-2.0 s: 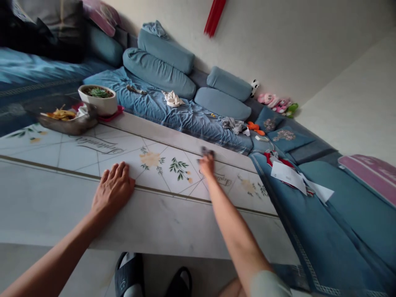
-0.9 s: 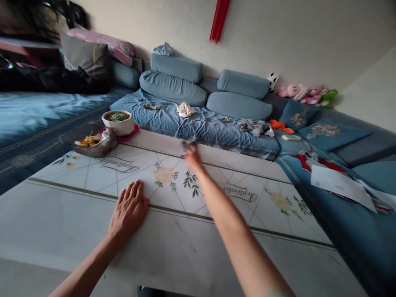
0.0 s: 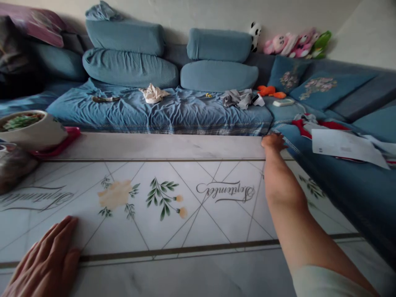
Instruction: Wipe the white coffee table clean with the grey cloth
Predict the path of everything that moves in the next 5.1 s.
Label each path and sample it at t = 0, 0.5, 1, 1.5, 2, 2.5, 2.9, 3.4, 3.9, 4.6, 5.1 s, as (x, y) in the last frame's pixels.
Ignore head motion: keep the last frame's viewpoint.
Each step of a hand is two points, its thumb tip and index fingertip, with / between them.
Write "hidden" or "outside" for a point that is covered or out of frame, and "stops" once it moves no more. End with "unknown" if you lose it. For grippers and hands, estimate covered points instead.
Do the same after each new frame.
grey cloth: (277, 138) (311, 185) (374, 292) (159, 296) (296, 294) (257, 274) (209, 200) (231, 225) (93, 274) (116, 244) outside
left hand: (78, 259)/(82, 221) (74, 250)/(79, 218) (68, 252)/(77, 221) (75, 247)/(78, 219) (69, 252)/(74, 222) (82, 243)/(84, 215) (77, 244)/(82, 217) (86, 241)/(85, 215) (63, 242)/(75, 216) (65, 261)/(81, 227) outside/(194, 292)
right hand: (270, 135)/(274, 139) (313, 188)/(311, 188) outside/(338, 274) outside outside/(276, 292) outside/(251, 275) (205, 225)/(207, 205) (229, 256)/(227, 227) outside/(97, 284) (110, 281)/(120, 246) (203, 249)/(216, 269)

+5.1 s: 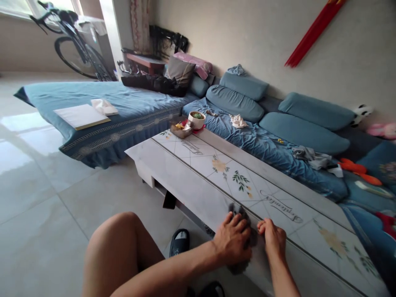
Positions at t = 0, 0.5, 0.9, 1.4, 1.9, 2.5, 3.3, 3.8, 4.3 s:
grey cloth: (243, 235) (151, 162) (196, 153) (209, 137) (244, 160) (257, 180) (232, 159) (230, 187) (234, 170)
left hand: (251, 249)/(252, 229) (155, 153)/(152, 148) (201, 149)/(198, 142) (213, 134)/(211, 132) (251, 157)/(247, 155) (259, 189)/(265, 184) (238, 158)/(237, 152) (235, 190)/(239, 179) (237, 174)/(239, 166)
right hand: (263, 216)/(265, 232) (244, 177)/(241, 185) (240, 175)/(243, 186) (240, 174)/(239, 188) (248, 176)/(243, 188) (252, 181)/(242, 187) (244, 175)/(239, 185) (257, 177)/(248, 187) (254, 176)/(247, 187)

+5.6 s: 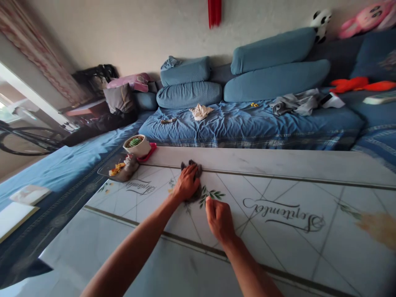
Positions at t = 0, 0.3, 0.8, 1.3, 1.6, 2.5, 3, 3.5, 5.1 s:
grey cloth: (194, 181) (199, 161) (155, 260) (186, 159) (179, 175) (146, 225) (119, 266) (165, 162) (81, 239)
left hand: (196, 178)/(198, 167) (202, 154)/(202, 147) (157, 253)/(164, 227) (186, 152)/(185, 147) (180, 171)/(181, 161) unknown

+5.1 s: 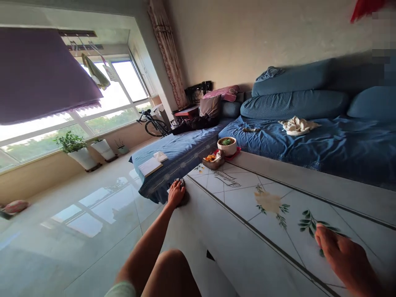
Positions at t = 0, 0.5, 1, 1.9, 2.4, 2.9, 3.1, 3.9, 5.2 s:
grey cloth: (183, 195) (255, 263) outside (189, 197) (193, 206) (278, 275) (345, 271) hidden (205, 231)
left hand: (183, 187)/(182, 181) (260, 269)/(260, 241) outside (178, 184)/(179, 186) (178, 184)/(179, 187) (177, 184)/(179, 186) (178, 184)/(178, 186) (177, 183)/(176, 185) (178, 182)/(178, 183)
right hand: (316, 224)/(327, 247) (307, 236)/(304, 245) outside (191, 192)/(188, 190) (192, 198)/(189, 195) (272, 258)/(275, 253) (326, 237)/(345, 249) outside (202, 234)/(205, 232)

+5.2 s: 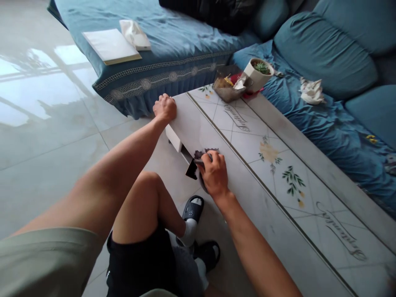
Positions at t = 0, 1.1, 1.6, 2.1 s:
grey cloth: (203, 162) (239, 213) (222, 182) (334, 292)
right hand: (200, 164)/(202, 162) (234, 209)/(237, 207) (220, 186)/(219, 183) (344, 279)/(347, 284)

